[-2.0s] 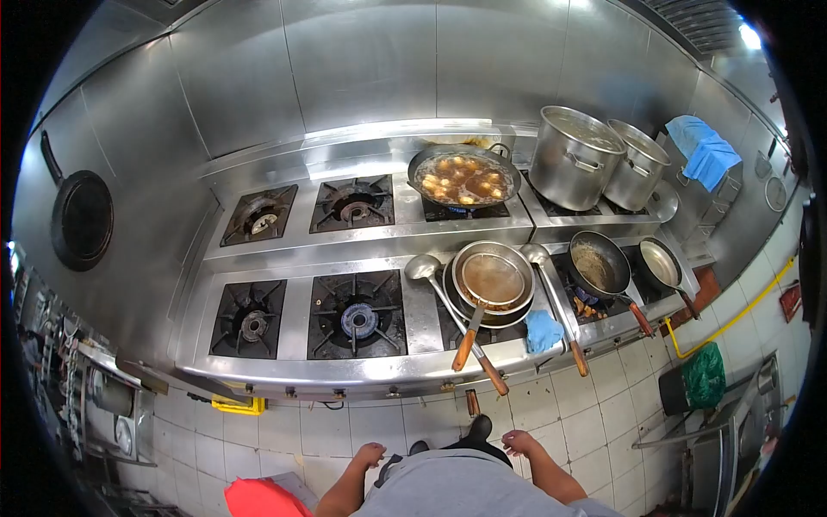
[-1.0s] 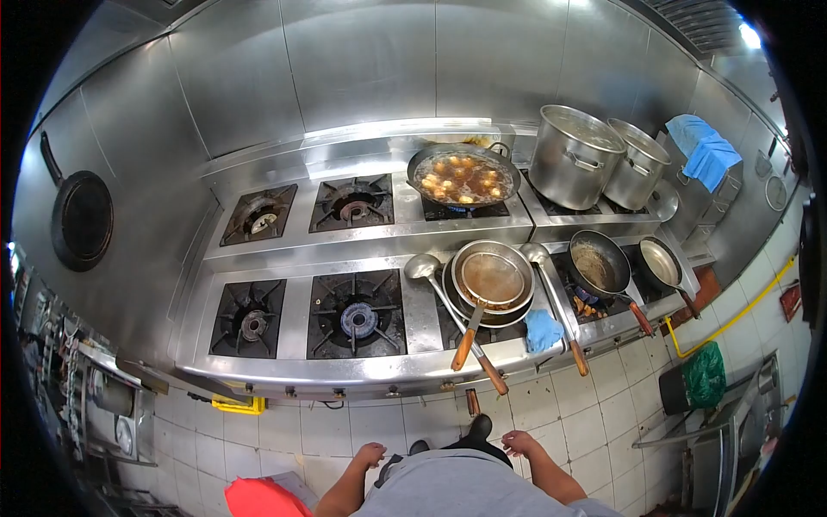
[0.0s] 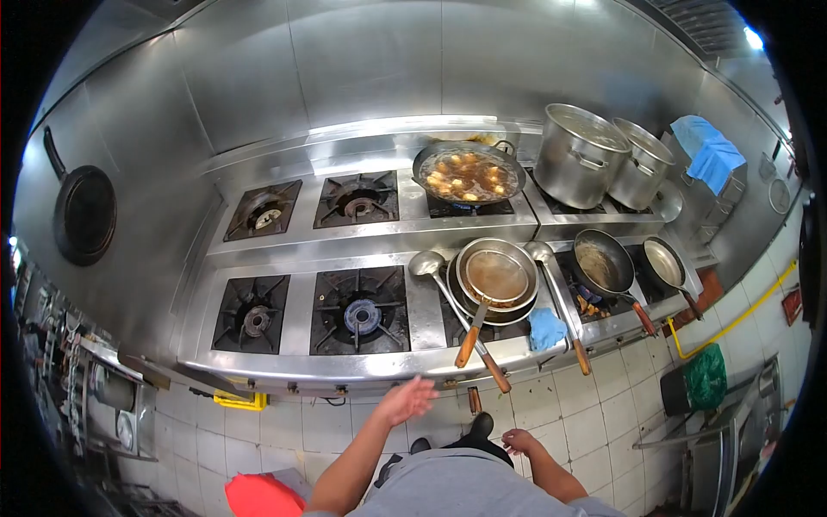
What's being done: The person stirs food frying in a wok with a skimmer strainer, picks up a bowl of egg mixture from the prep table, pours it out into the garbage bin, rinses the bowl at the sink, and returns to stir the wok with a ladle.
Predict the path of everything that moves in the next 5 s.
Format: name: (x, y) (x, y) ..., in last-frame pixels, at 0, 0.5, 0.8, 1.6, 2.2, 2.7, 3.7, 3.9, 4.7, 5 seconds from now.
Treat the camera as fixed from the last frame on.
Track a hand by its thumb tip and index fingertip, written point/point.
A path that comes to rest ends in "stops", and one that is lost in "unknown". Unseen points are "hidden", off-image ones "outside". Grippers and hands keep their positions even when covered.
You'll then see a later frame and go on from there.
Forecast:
mesh skimmer strainer with wooden handle: (495, 278) (494, 279) (492, 284) (417, 136) (424, 168) (452, 180) (450, 152) (426, 156) (461, 190) (484, 186)
left hand: (417, 376)/(431, 386) (474, 328)/(477, 332) (470, 342)/(478, 344) (422, 186)/(417, 182) (427, 183)/(428, 187) (448, 192)/(448, 197) (437, 188)/(432, 177) (419, 187)/(414, 175) (452, 188)/(453, 194) (483, 190)/(483, 193)
right hand: (502, 437)/(503, 435) (508, 432)/(508, 431) (518, 424)/(517, 424) (555, 390)/(552, 390) (553, 407)/(551, 408) (539, 401)/(538, 401) stops

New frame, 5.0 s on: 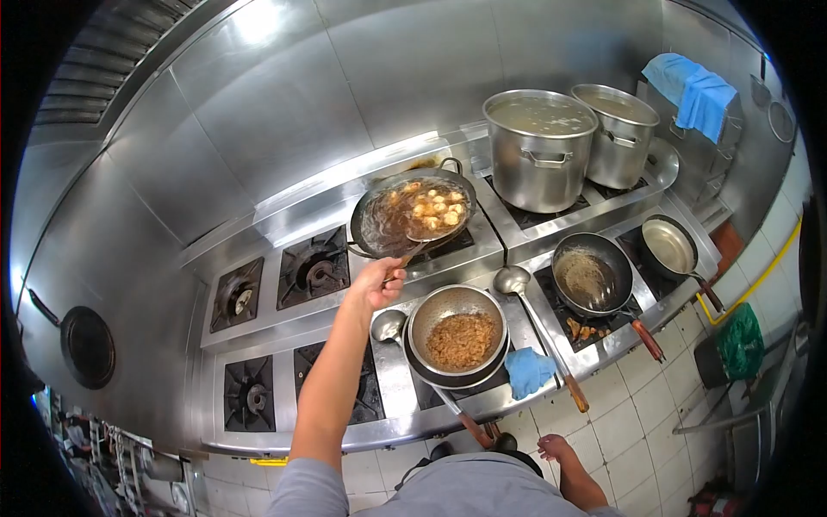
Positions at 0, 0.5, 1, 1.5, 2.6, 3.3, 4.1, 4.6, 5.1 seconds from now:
mesh skimmer strainer with wooden handle: (433, 221) (410, 210) (375, 204) (363, 189) (413, 214) (424, 213) (446, 219) (433, 212) (399, 207)
left hand: (399, 258)/(399, 262) (405, 253)/(404, 260) (376, 262)/(374, 262) (347, 260)/(340, 250) (392, 265)/(395, 262) (379, 284)/(375, 264) (383, 301)/(383, 279) (379, 273)/(378, 259) (365, 272)/(364, 257)

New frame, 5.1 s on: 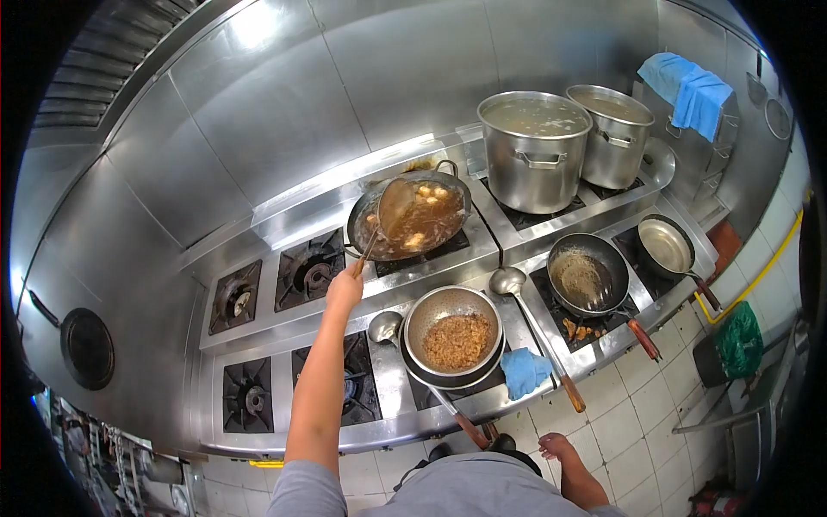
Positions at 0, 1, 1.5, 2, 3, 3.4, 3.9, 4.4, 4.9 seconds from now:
mesh skimmer strainer with wooden handle: (394, 209) (342, 205) (362, 216) (394, 211) (417, 213) (400, 218) (382, 214) (405, 221) (356, 202)
left hand: (361, 273)/(359, 259) (326, 275)/(319, 261) (353, 271)/(354, 265) (383, 253)/(385, 252) (369, 277)/(369, 259) (348, 300)/(345, 280) (342, 313)/(338, 296) (358, 300)/(354, 284) (336, 287)/(328, 271)

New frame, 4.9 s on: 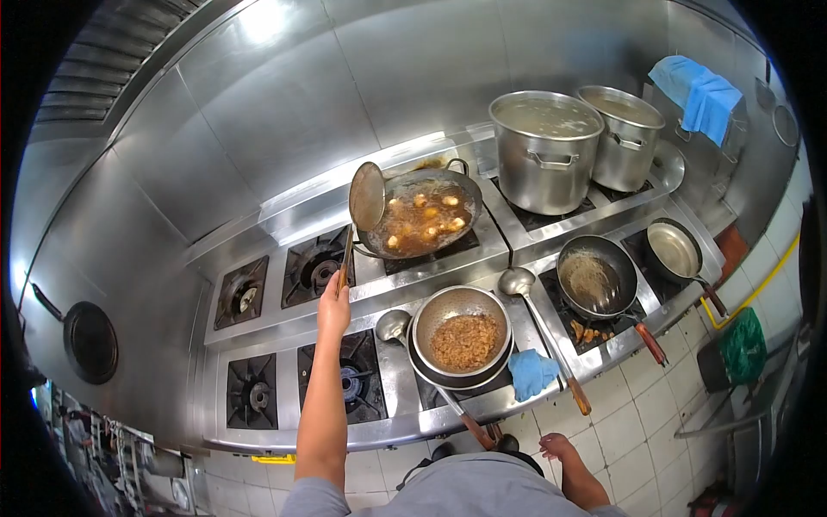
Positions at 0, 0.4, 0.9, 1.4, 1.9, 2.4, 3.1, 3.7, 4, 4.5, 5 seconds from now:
mesh skimmer strainer with wooden handle: (367, 199) (357, 212) (368, 215) (365, 208) (367, 218) (378, 215) (380, 209) (411, 228) (408, 223) (353, 211) (375, 215)
left hand: (345, 285)/(338, 269) (337, 289)/(329, 275) (347, 291)/(340, 277) (346, 290)/(338, 276) (349, 296)/(342, 282) (356, 298)/(350, 282) (355, 305)/(349, 290) (348, 318)/(346, 300) (354, 309)/(352, 290) (339, 303)/(332, 289) (363, 285)/(355, 272)

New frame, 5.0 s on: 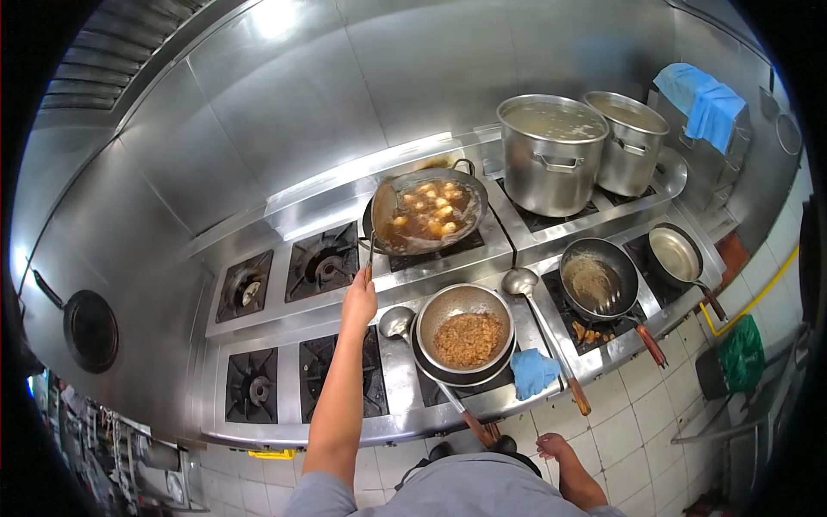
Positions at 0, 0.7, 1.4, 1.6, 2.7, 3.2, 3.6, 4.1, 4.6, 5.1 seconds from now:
mesh skimmer strainer with wooden handle: (384, 211) (383, 193) (396, 198) (401, 194) (448, 196) (437, 211) (421, 217) (398, 199) (404, 200) (399, 194)
left hand: (370, 279)/(362, 266) (369, 278)/(361, 262) (382, 255)/(377, 242) (389, 251)/(383, 239) (405, 242)/(416, 223) (376, 257)/(393, 238) (354, 265)/(370, 245) (354, 265)/(355, 245) (365, 261)/(364, 245) (376, 239)/(378, 219)

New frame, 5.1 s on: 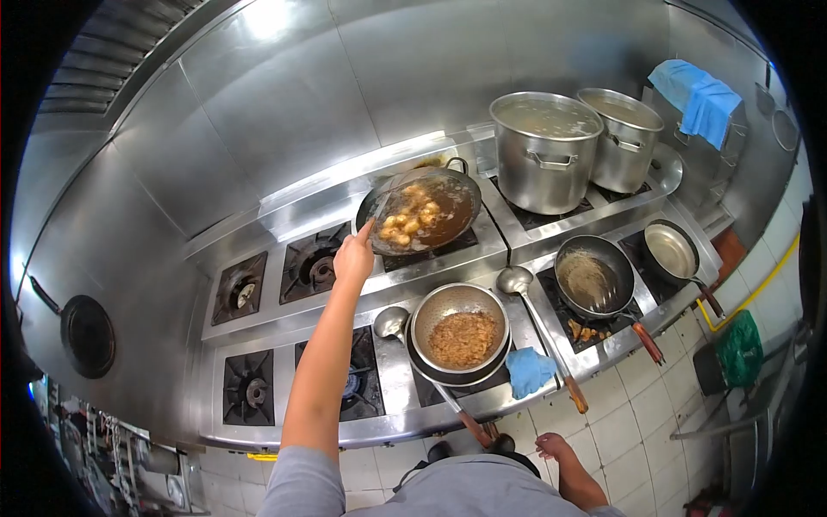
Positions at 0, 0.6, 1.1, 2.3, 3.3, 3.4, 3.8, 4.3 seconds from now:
mesh skimmer strainer with wooden handle: (392, 194) (421, 194) (396, 202) (397, 201) (379, 203) (368, 196) (397, 210) (491, 295)
left hand: (368, 240)/(370, 220) (377, 242)/(385, 224) (350, 263)/(356, 240) (364, 270)/(359, 255) (361, 284)/(360, 278) (359, 285)/(362, 279) (369, 318)/(378, 322) (439, 403)/(446, 410)
right hand: (535, 440)/(536, 439) (540, 444)/(540, 443) (536, 441)/(536, 440) (537, 439)/(536, 439) (535, 439)/(535, 438) (535, 440)/(536, 439) (535, 422)/(532, 423) (472, 410)/(468, 403)

